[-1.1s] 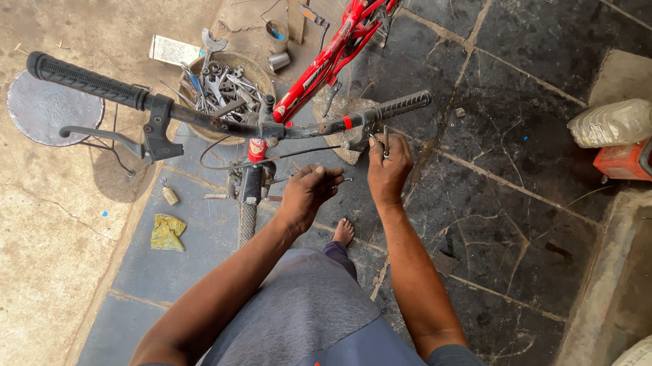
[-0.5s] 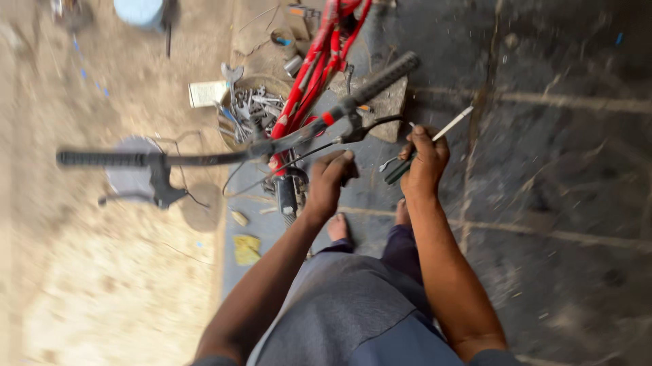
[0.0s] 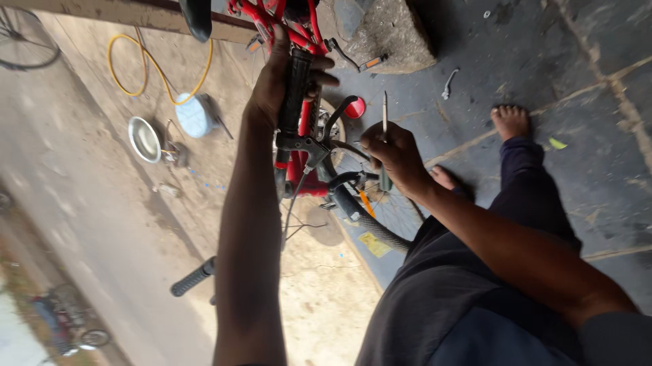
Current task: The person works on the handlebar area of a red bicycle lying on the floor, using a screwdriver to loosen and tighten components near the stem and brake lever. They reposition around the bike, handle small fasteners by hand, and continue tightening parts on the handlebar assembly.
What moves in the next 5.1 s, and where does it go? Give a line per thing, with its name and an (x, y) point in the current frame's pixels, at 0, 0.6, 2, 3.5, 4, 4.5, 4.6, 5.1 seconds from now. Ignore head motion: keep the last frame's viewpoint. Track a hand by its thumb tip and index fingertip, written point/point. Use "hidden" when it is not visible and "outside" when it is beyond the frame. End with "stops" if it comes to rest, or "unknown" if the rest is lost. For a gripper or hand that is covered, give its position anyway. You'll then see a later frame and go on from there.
green-handled screwdriver: (385, 142) hidden (330, 146) (333, 112) (438, 109) (354, 131) (370, 110) (376, 159)
left hand: (278, 32)/(328, 65) (276, 40)/(333, 72) (290, 36)/(343, 85) (299, 12)/(352, 71) (271, 149)/(296, 147) (370, 183)/(390, 189) (362, 187)/(380, 192) (366, 188)/(383, 192)
right hand: (367, 142)/(366, 142) (353, 103)/(346, 102) (315, 150)/(323, 144) (323, 125)/(329, 119) (416, 109)/(416, 104) (336, 132)/(329, 111) (353, 116)/(343, 92) (357, 158)/(337, 141)

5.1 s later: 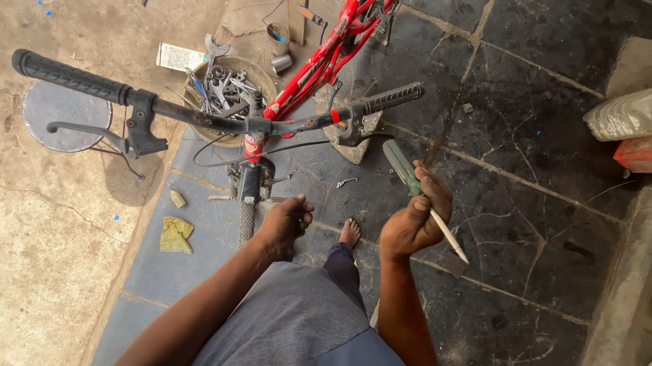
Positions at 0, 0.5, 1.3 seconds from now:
green-handled screwdriver: (425, 200) (391, 166) (398, 155)
left hand: (302, 196)/(310, 209) (302, 205)/(307, 202) (301, 211)/(302, 200)
right hand: (411, 188)/(411, 168) (402, 169)/(398, 154) (384, 146)/(381, 135)

